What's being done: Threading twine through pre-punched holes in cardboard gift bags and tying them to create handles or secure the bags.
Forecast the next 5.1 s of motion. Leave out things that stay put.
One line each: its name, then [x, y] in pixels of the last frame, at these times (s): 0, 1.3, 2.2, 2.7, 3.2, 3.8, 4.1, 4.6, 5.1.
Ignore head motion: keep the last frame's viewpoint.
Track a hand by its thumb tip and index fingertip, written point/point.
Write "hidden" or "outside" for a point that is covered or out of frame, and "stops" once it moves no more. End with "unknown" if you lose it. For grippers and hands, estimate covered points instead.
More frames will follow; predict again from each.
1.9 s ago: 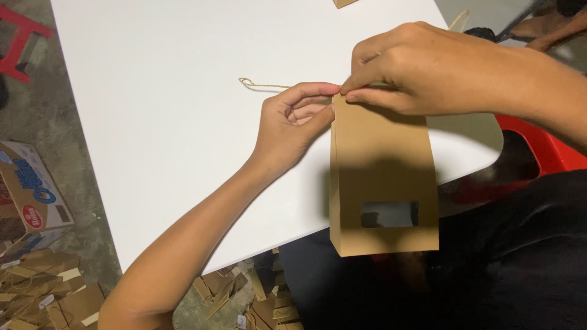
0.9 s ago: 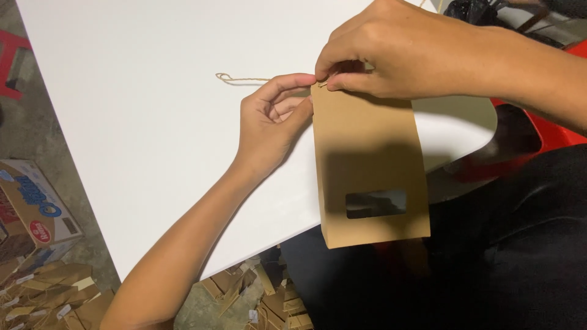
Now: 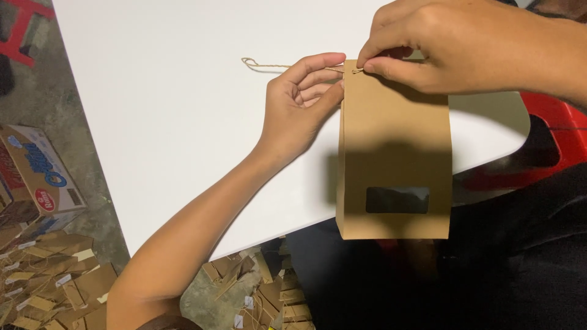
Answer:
brown cardboard gift bag with window: [395, 154] [380, 165] [375, 169] [392, 166] [416, 171] stops
piece of twine: [280, 66] [286, 62] [294, 60] [321, 72] [299, 64] [328, 81] [318, 85] [315, 90] [322, 95]
left hand: [346, 86]/[342, 62] [340, 85]/[339, 78] [338, 85]/[341, 82] [310, 65]/[307, 66] [240, 31]/[247, 33] [319, 72]/[321, 71] [303, 56]/[307, 47] [297, 54]/[287, 43] [311, 65]/[288, 23]
right hand: [371, 71]/[364, 71] [364, 78]/[353, 74] [346, 91]/[348, 68] [357, 129]/[349, 83] [374, 136]/[371, 95] [330, 74]/[315, 61] [338, 55]/[333, 52] [324, 39]/[324, 54] [315, 52]/[310, 47]

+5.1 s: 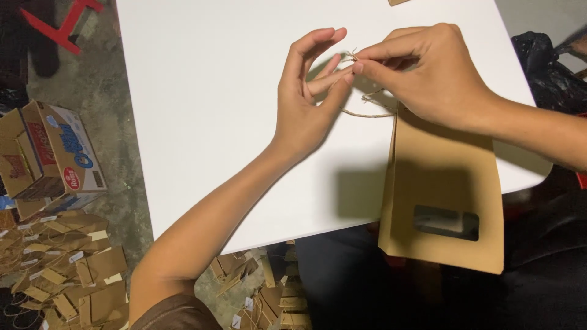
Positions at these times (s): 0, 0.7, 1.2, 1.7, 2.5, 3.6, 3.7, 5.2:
brown cardboard gift bag with window: [444, 191] [444, 191] [444, 191] [441, 195] [434, 200] [440, 211] [441, 217] [432, 179]
piece of twine: [357, 105] [361, 95] [367, 96] [367, 85] [364, 72] [359, 63] [353, 65] [338, 75]
left hand: [350, 77]/[334, 37] [348, 74]/[352, 50] [355, 80]/[361, 73] [354, 78]/[360, 77] [342, 73]/[343, 77] [329, 71]/[330, 75] [325, 75]/[329, 81] [321, 62]/[323, 78]
right hand: [355, 66]/[351, 60] [360, 66]/[360, 71] [359, 81]/[358, 83] [358, 79]/[365, 76] [349, 83]/[337, 48] [364, 46]/[353, 58] [361, 51]/[352, 63] [324, 76]/[311, 68]

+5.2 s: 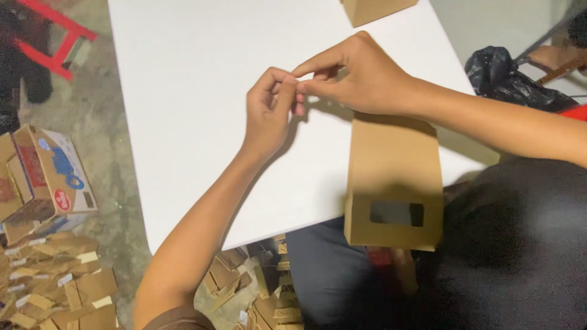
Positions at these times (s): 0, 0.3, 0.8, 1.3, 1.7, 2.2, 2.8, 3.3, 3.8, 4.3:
brown cardboard gift bag with window: [394, 179] [394, 179] [394, 179] [394, 179] [394, 179] [394, 179] [394, 179] [386, 167] [388, 159] [390, 162]
piece of twine: [307, 89] [305, 86] [298, 76] [306, 84] [303, 79] [304, 86] [297, 78] [299, 75] [301, 70] [316, 76]
left hand: [293, 79]/[296, 92] [290, 77]/[292, 88] [298, 81]/[277, 64] [309, 93]/[290, 71] [297, 80]/[298, 68] [301, 87]/[304, 80] [286, 81]/[291, 85] [285, 84]/[291, 90] [285, 83]/[290, 92] [298, 98]/[300, 108]
right hand: [294, 89]/[283, 83] [296, 83]/[295, 87] [325, 48]/[308, 68] [316, 81]/[315, 83] [304, 70]/[309, 67] [306, 77]/[311, 75] [297, 77]/[307, 79] [305, 68]/[301, 80] [320, 60]/[303, 74] [311, 81]/[310, 85]

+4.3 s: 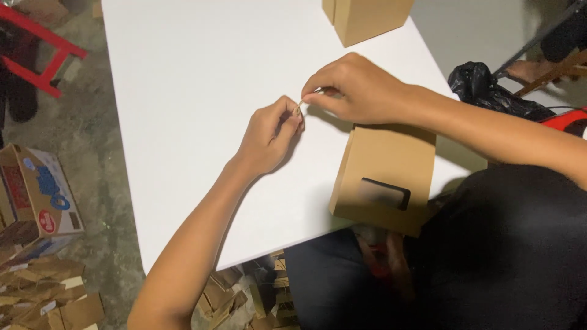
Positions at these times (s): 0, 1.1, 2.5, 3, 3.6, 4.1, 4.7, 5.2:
brown cardboard gift bag with window: [385, 177] [387, 173] [380, 175] [379, 173] [378, 174] [367, 159] [373, 163] [347, 178]
piece of twine: [310, 95] [298, 107] [296, 109] [309, 97] [306, 103] [308, 81] [306, 96] [285, 109]
left hand: [293, 116]/[295, 126] [292, 112]/[288, 132] [286, 113]/[286, 132] [299, 106]/[300, 98] [299, 110]/[308, 121] [276, 96]/[287, 103] [261, 92]/[275, 94] [314, 124]/[291, 75]
right hand: [306, 100]/[304, 104] [307, 107]/[301, 111] [305, 107]/[300, 116] [305, 100]/[309, 104] [303, 87]/[299, 73] [312, 61]/[304, 48] [354, 114]/[358, 108] [331, 103]/[333, 103]

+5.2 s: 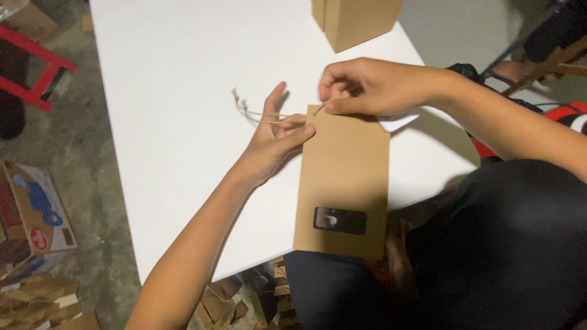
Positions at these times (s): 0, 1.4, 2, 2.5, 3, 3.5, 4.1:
brown cardboard gift bag with window: [344, 182] [344, 168] [340, 197] [336, 202] [317, 214] [296, 217] [303, 186]
piece of twine: [280, 116] [321, 84] [305, 129] [327, 105] [324, 111] [319, 105] [340, 81]
left hand: [309, 130]/[284, 83] [303, 117]/[284, 81] [319, 132]/[298, 87] [321, 142]/[318, 116] [318, 145]/[328, 126] [308, 122]/[318, 138] [307, 136]/[327, 112]
right hand: [325, 109]/[327, 109] [350, 54]/[361, 71] [319, 124]/[352, 131] [325, 97]/[349, 107] [320, 103]/[336, 115] [308, 89]/[337, 106] [346, 58]/[364, 85]

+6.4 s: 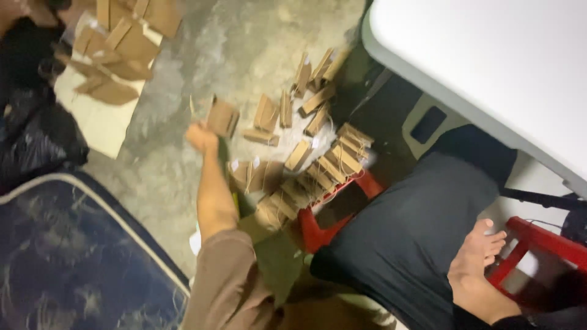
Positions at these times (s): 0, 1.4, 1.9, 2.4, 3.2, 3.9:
brown cardboard gift bag with window: [222, 116] [296, 95] hidden hidden hidden hidden
left hand: [201, 120]/[201, 123] [242, 101]/[203, 104] outside outside unknown

